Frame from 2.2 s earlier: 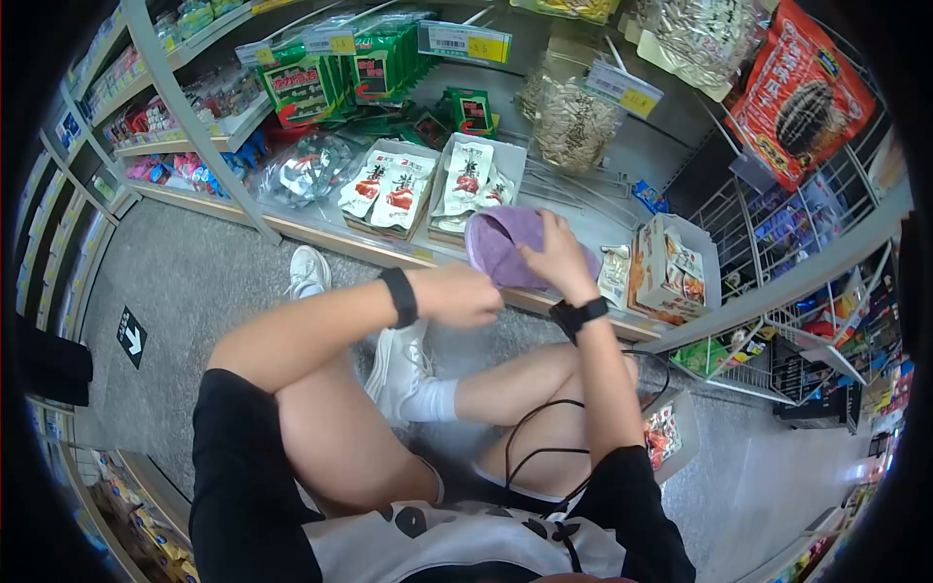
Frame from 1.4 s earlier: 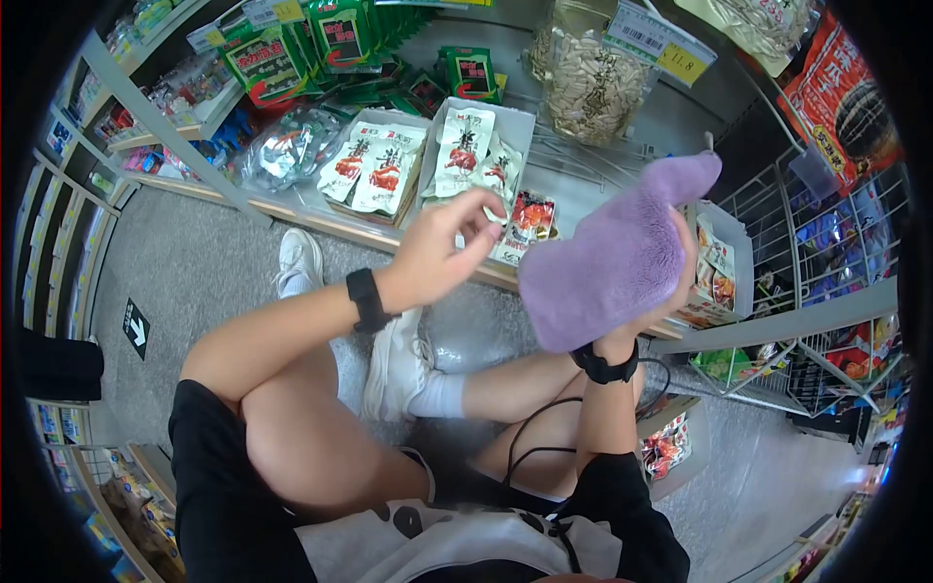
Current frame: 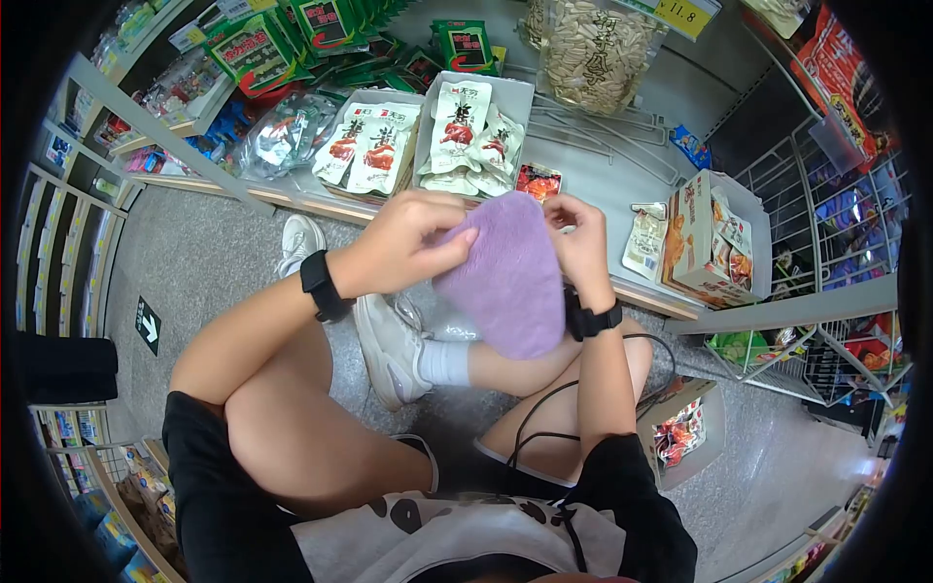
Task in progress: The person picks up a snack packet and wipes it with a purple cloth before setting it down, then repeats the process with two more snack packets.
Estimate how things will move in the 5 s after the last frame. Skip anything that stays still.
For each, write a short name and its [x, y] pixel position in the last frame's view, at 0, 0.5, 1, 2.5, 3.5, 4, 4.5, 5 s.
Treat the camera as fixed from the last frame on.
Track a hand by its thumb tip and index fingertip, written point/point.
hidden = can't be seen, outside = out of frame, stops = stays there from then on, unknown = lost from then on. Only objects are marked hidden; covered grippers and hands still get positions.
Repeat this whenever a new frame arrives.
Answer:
purple cloth: [509, 271] [484, 290] [400, 301] [438, 353] [353, 255] [444, 227] [340, 241] [333, 247]
white and red snack packet: [538, 185] [532, 200] [351, 251] [168, 428] [219, 412] [191, 461] [177, 392] [216, 424]
left hand: [470, 240]/[449, 242] [483, 267]/[468, 255] [446, 201]/[467, 206] [268, 214]/[320, 213] [331, 242]/[359, 239] [321, 252]/[362, 241] [299, 238]/[325, 222] [333, 262]/[327, 184]
right hand: [535, 212]/[541, 209] [552, 217]/[567, 206] [494, 233]/[498, 214] [393, 191]/[390, 198] [358, 310]/[351, 254] [448, 226]/[424, 202] [333, 301]/[300, 246] [342, 279]/[327, 203]

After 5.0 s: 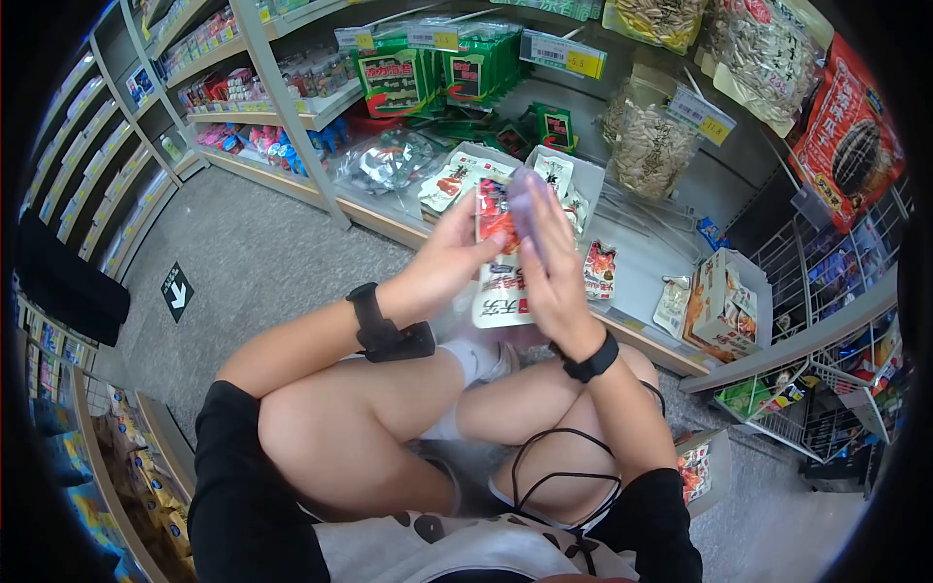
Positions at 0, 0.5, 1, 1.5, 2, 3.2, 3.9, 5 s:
purple cloth: [523, 219] [520, 220] [573, 260] [551, 310] [588, 289] [545, 256] [584, 270] [584, 318]
white and red snack packet: [499, 255] [492, 251] [519, 243] [553, 246] [521, 259] [503, 302] [507, 246] [540, 258]
left hand: [508, 233]/[505, 187] [503, 231]/[500, 185] [537, 223]/[494, 150] [578, 243]/[571, 190] [533, 285]/[551, 255] [532, 281]/[538, 221] [518, 237]/[516, 225] [542, 270]/[545, 254]
right hand: [526, 239]/[525, 192] [523, 254]/[524, 210] [612, 218]/[581, 212] [526, 285]/[522, 242] [573, 275]/[581, 255] [542, 283]/[549, 241] [613, 251]/[616, 216] [606, 247]/[599, 219]

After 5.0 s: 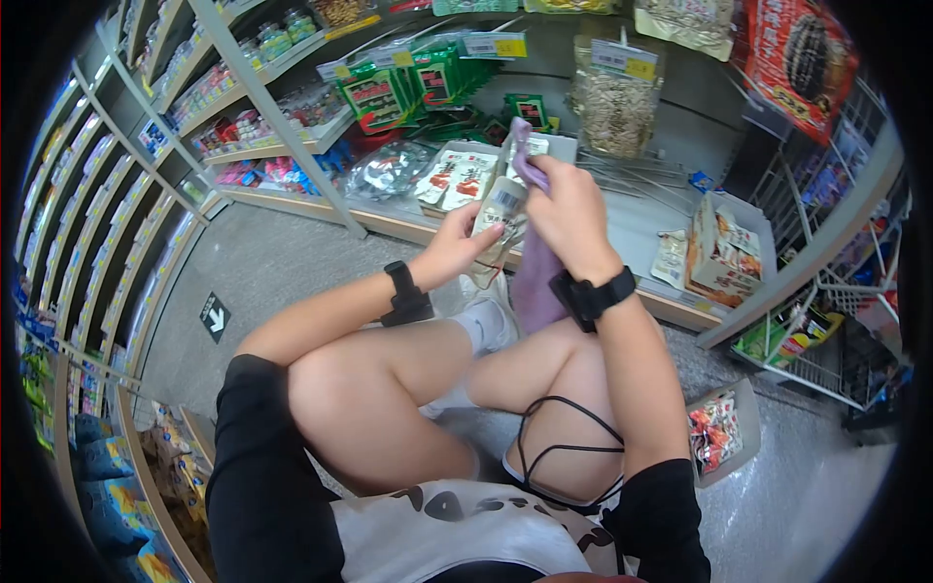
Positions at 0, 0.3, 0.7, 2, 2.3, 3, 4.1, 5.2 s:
purple cloth: [536, 255] [524, 288] [602, 261] [514, 220] [530, 220] [704, 296] [549, 188] [578, 197]
white and red snack packet: [500, 216] [499, 241] [507, 249] [503, 195] [529, 243] [451, 163] [553, 198] [565, 211]
left hand: [502, 225]/[507, 213] [496, 256]/[487, 239] [490, 268]/[494, 240] [499, 180]/[519, 181] [531, 211]/[551, 201] [436, 128]/[462, 129] [547, 194]/[554, 189] [575, 230]/[559, 206]
right hand: [540, 188]/[533, 168] [538, 197]/[532, 170] [650, 160]/[627, 138] [527, 235]/[506, 208] [554, 230]/[535, 198] [777, 234]/[779, 193] [564, 206]/[550, 169] [573, 227]/[568, 191]

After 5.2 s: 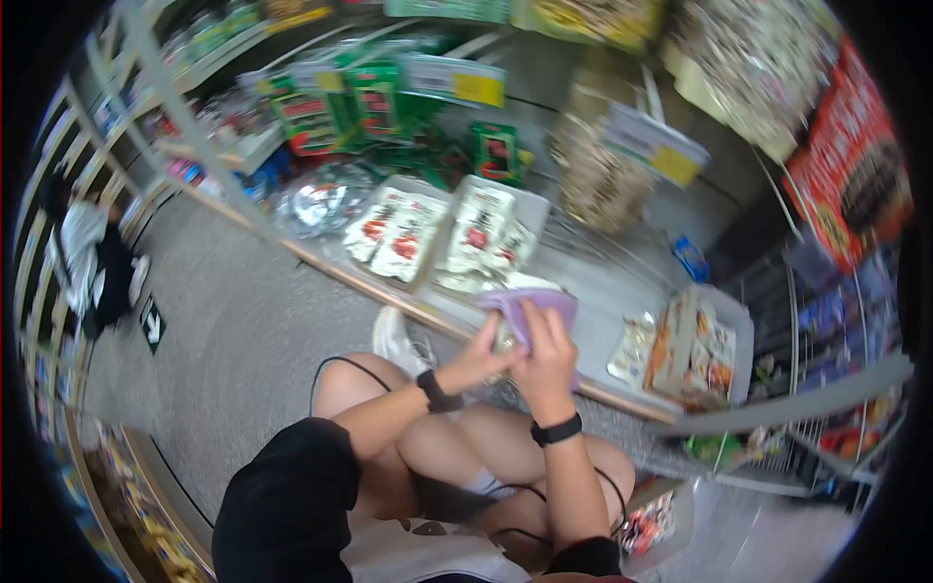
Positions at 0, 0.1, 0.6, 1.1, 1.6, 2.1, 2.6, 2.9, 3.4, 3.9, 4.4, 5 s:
purple cloth: [536, 309] [539, 310] [540, 300] [520, 322] [522, 351] [537, 341] [574, 335] [547, 325] [534, 324] [552, 339] [542, 318] [516, 317]
white and red snack packet: [518, 313] [518, 306] [525, 316] [506, 283] [474, 260] [498, 271] [567, 303] [544, 297] [545, 329] [522, 289] [538, 312] [511, 303]
left hand: [525, 346]/[512, 301] [526, 338]/[519, 295] [533, 334]/[524, 285] [511, 310]/[497, 262] [485, 289]/[454, 251] [510, 304]/[494, 266] [528, 319]/[521, 284] [536, 338]/[541, 320] [535, 365]/[541, 329] [504, 291]/[514, 282] [513, 314]/[530, 307] [477, 288]/[504, 302]
right hand: [523, 344]/[524, 302] [530, 341]/[536, 301] [542, 325]/[547, 293] [503, 351]/[502, 335] [551, 343]/[560, 319] [558, 331]/[561, 315] [566, 305]/[566, 304] [553, 314]/[555, 319] [528, 317]/[534, 316] [576, 308]/[573, 313] [534, 319]/[544, 308] [509, 336]/[513, 312]

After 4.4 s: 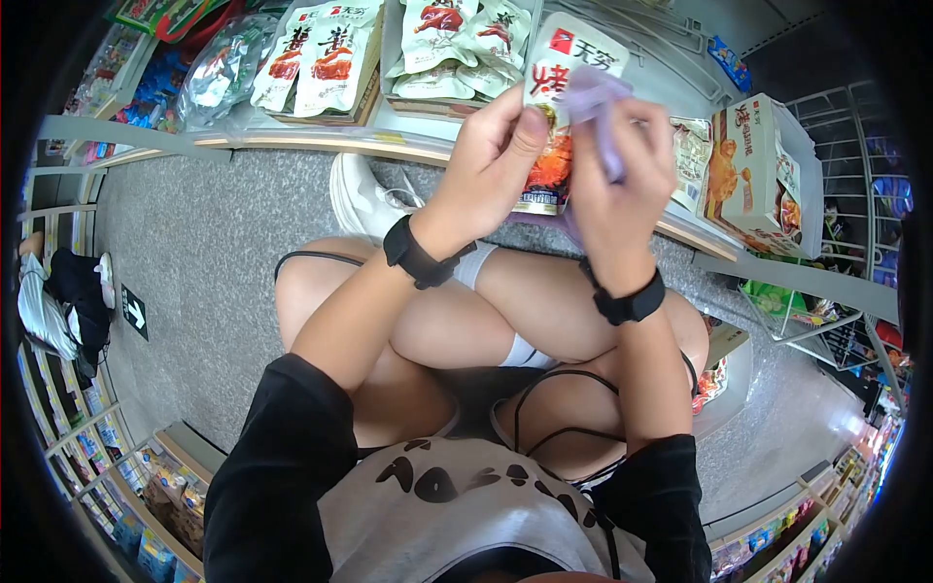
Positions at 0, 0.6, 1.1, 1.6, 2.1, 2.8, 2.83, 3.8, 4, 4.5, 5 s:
purple cloth: [595, 117] [545, 119] [612, 119] [563, 126] [794, 206] [886, 304] [893, 317] [194, 107] [242, 81] [46, 383] hidden
white and red snack packet: [560, 114] [513, 106] [548, 117] [494, 85] [587, 104] [607, 105] stops
left hand: [549, 110]/[569, 99] [461, 80]/[512, 100] [548, 104]/[562, 96] [471, 64]/[504, 68] [601, 141]/[582, 68] [605, 260]/[607, 197] [613, 258]/[606, 179] [197, 61]/[163, 29] [187, 63]/[164, 33] [116, 450]/[58, 405] [474, 444]/[536, 417]
right hand: [580, 120]/[595, 99] [536, 155]/[539, 111] [597, 111]/[608, 84] [549, 135]/[556, 121] unknown

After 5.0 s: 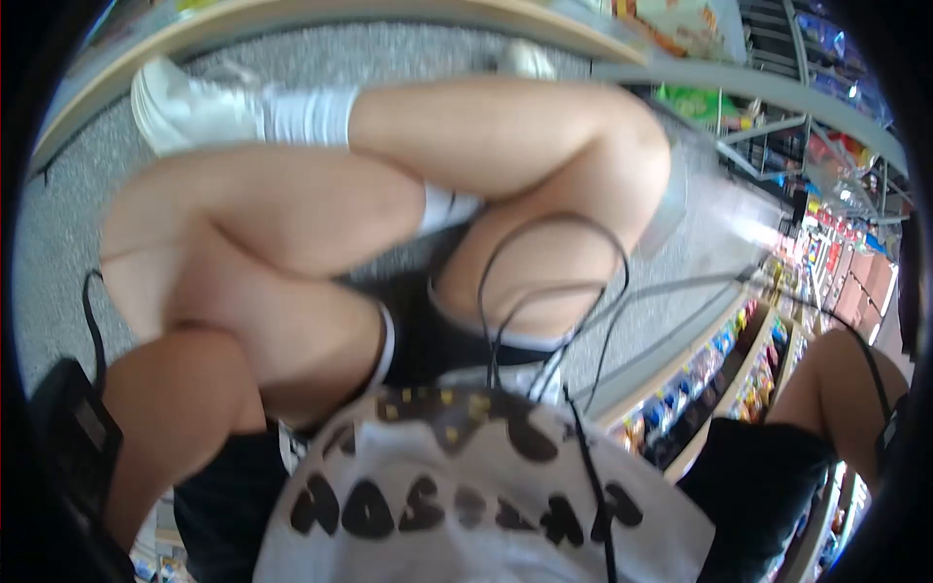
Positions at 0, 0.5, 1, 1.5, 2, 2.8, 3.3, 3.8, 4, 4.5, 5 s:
purple cloth: hidden hidden hidden hidden hidden hidden outside outside hidden [681, 70] [686, 55]
white and red snack packet: hidden hidden hidden hidden hidden hidden [651, 198] [716, 212] [820, 161] [702, 120] outside
left hand: [722, 386]/[810, 208] [802, 68]/outside unknown

